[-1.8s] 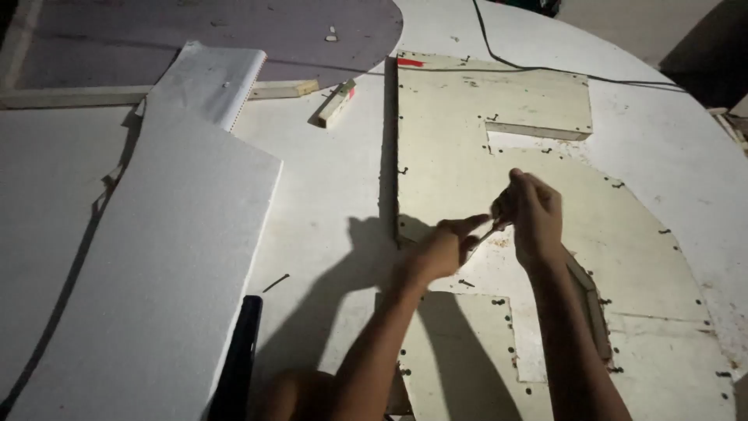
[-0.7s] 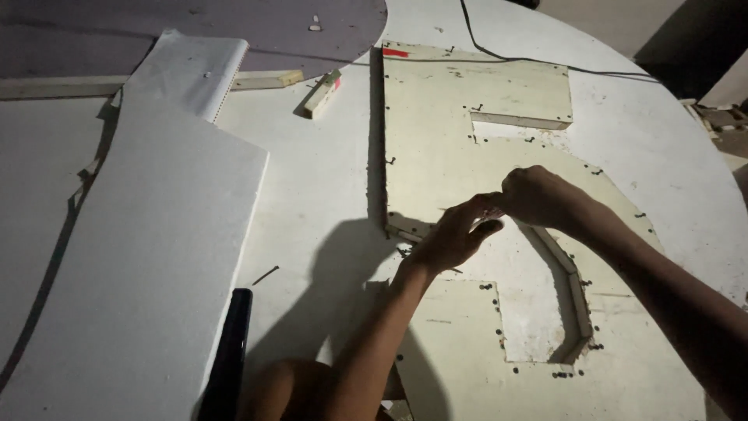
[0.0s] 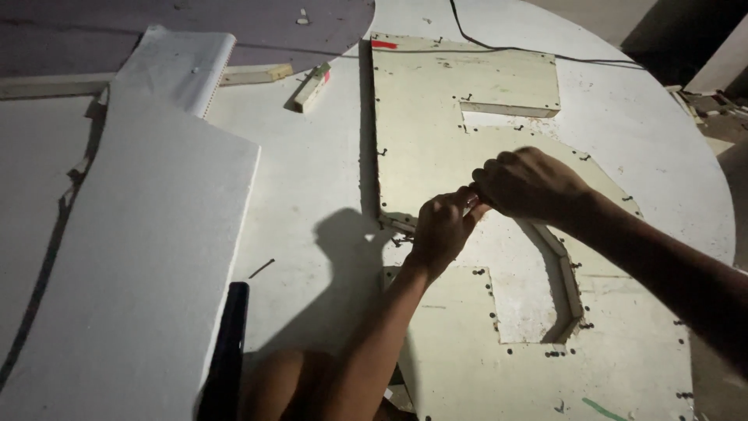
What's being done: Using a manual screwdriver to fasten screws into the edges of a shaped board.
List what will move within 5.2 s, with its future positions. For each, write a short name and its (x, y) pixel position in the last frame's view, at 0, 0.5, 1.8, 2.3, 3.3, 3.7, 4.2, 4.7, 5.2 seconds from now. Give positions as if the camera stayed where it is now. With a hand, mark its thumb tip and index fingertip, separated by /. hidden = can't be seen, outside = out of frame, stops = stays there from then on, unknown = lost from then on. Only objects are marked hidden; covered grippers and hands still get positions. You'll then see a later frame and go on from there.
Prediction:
left hand: (490, 206)/(479, 203) (484, 207)/(485, 197) (476, 214)/(463, 203) (484, 210)/(492, 197) (466, 210)/(478, 204) (488, 213)/(475, 202) (464, 209)/(485, 200) (478, 209)/(472, 199) (478, 212)/(486, 198)
right hand: (486, 196)/(503, 192) (484, 199)/(495, 194) (470, 194)/(489, 202) (505, 209)/(490, 198) (493, 200)/(491, 202) (501, 187)/(502, 190) (485, 199)/(481, 198) (481, 190)/(500, 183) (502, 199)/(494, 202)

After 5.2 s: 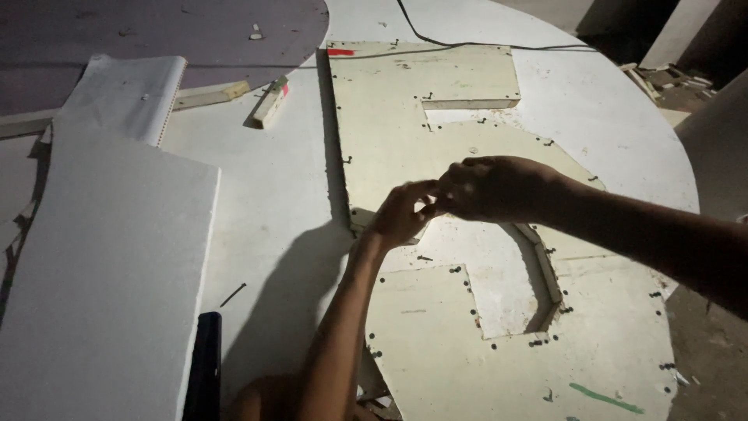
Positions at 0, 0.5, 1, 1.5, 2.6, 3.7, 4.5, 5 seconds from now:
right hand: (469, 195)/(461, 199) (447, 190)/(460, 193) (453, 203)/(452, 206) (451, 197)/(450, 199) (443, 203)/(428, 209) (426, 173)/(449, 195) (448, 209)/(464, 191) (456, 199)/(442, 200)

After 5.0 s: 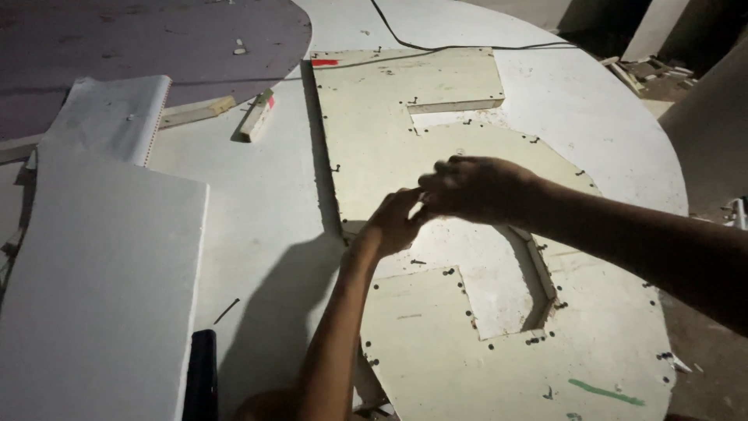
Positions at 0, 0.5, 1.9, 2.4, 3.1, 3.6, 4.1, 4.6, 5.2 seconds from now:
small screwdriver with translucent red handle: (423, 202) (427, 205) (424, 203) (431, 205) (423, 203) (435, 201) (417, 209) (424, 194) (379, 199)
left hand: (432, 212)/(436, 203) (444, 219)/(430, 199) (426, 211)/(433, 201) (426, 207)/(444, 195) (435, 210)/(437, 206) (445, 210)/(442, 200) (442, 217)/(432, 216) (342, 207)/(337, 205) (348, 218)/(346, 214)
right hand: (443, 202)/(429, 203) (449, 204)/(449, 201) (453, 193)/(436, 200) (448, 199)/(434, 196) (438, 192)/(429, 195) (449, 200)/(444, 193) (412, 210)/(415, 202) (435, 196)/(422, 185) (391, 188)/(382, 183)

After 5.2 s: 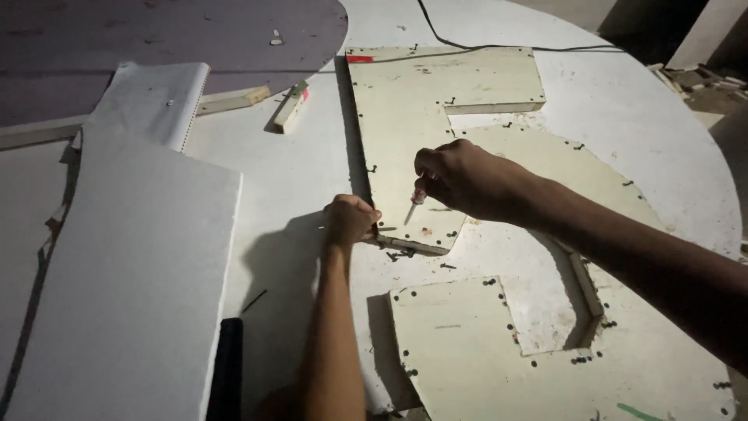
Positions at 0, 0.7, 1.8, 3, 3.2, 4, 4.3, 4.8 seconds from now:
small screwdriver with translucent red handle: (417, 198) (421, 211) (435, 205) (419, 193) (421, 210) (427, 212) (415, 214) (426, 216)
left hand: (379, 214)/(376, 210) (373, 234)/(366, 216) (434, 206)/(443, 204) (435, 208)/(430, 200) (411, 222)/(390, 192) (364, 266)/(356, 248) (386, 244)/(383, 239) (420, 226)/(423, 227)
right hand: (431, 188)/(422, 182) (438, 202)/(429, 195) (439, 194)/(447, 198) (414, 205)/(414, 182) (412, 168)/(413, 176) (451, 148)/(435, 191) (401, 165)/(428, 195) (432, 189)/(454, 205)

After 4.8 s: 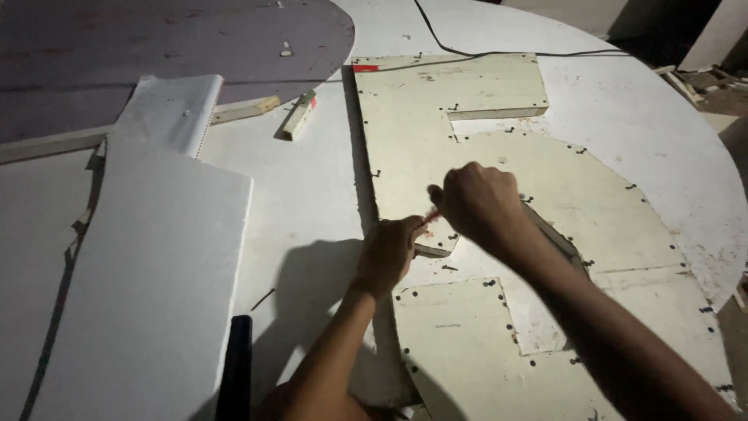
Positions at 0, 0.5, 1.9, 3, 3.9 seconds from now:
small screwdriver with translucent red handle: (430, 218) (419, 216) (416, 210) (413, 213) (423, 207)
left hand: (425, 228)/(429, 228) (431, 224)/(433, 219) (421, 214)/(429, 190) (428, 218)/(425, 207) (435, 216)/(417, 207)
right hand: (436, 191)/(457, 207) (422, 219)/(426, 205) (416, 212)/(417, 215) (429, 222)/(417, 223) (428, 198)/(433, 194)

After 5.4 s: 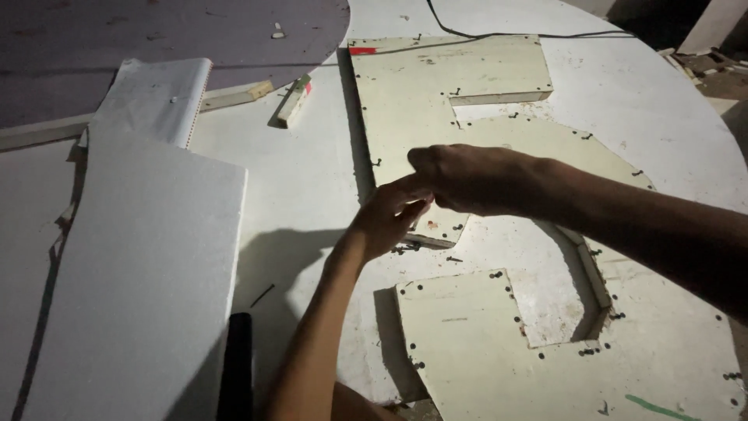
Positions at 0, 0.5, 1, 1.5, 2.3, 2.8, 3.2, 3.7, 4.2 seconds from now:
left hand: (429, 201)/(443, 191) (435, 203)/(439, 190) (446, 201)/(438, 187) (443, 207)/(437, 183) (435, 203)/(436, 191) (429, 201)/(431, 192) (434, 205)/(436, 190) (439, 199)/(423, 188) (454, 204)/(438, 189)
right hand: (444, 198)/(429, 188) (428, 198)/(417, 190) (430, 200)/(425, 185) (431, 204)/(418, 193) (431, 207)/(419, 185) (430, 190)/(424, 177) (428, 196)/(429, 187) (421, 172)/(448, 177) (440, 201)/(414, 185)

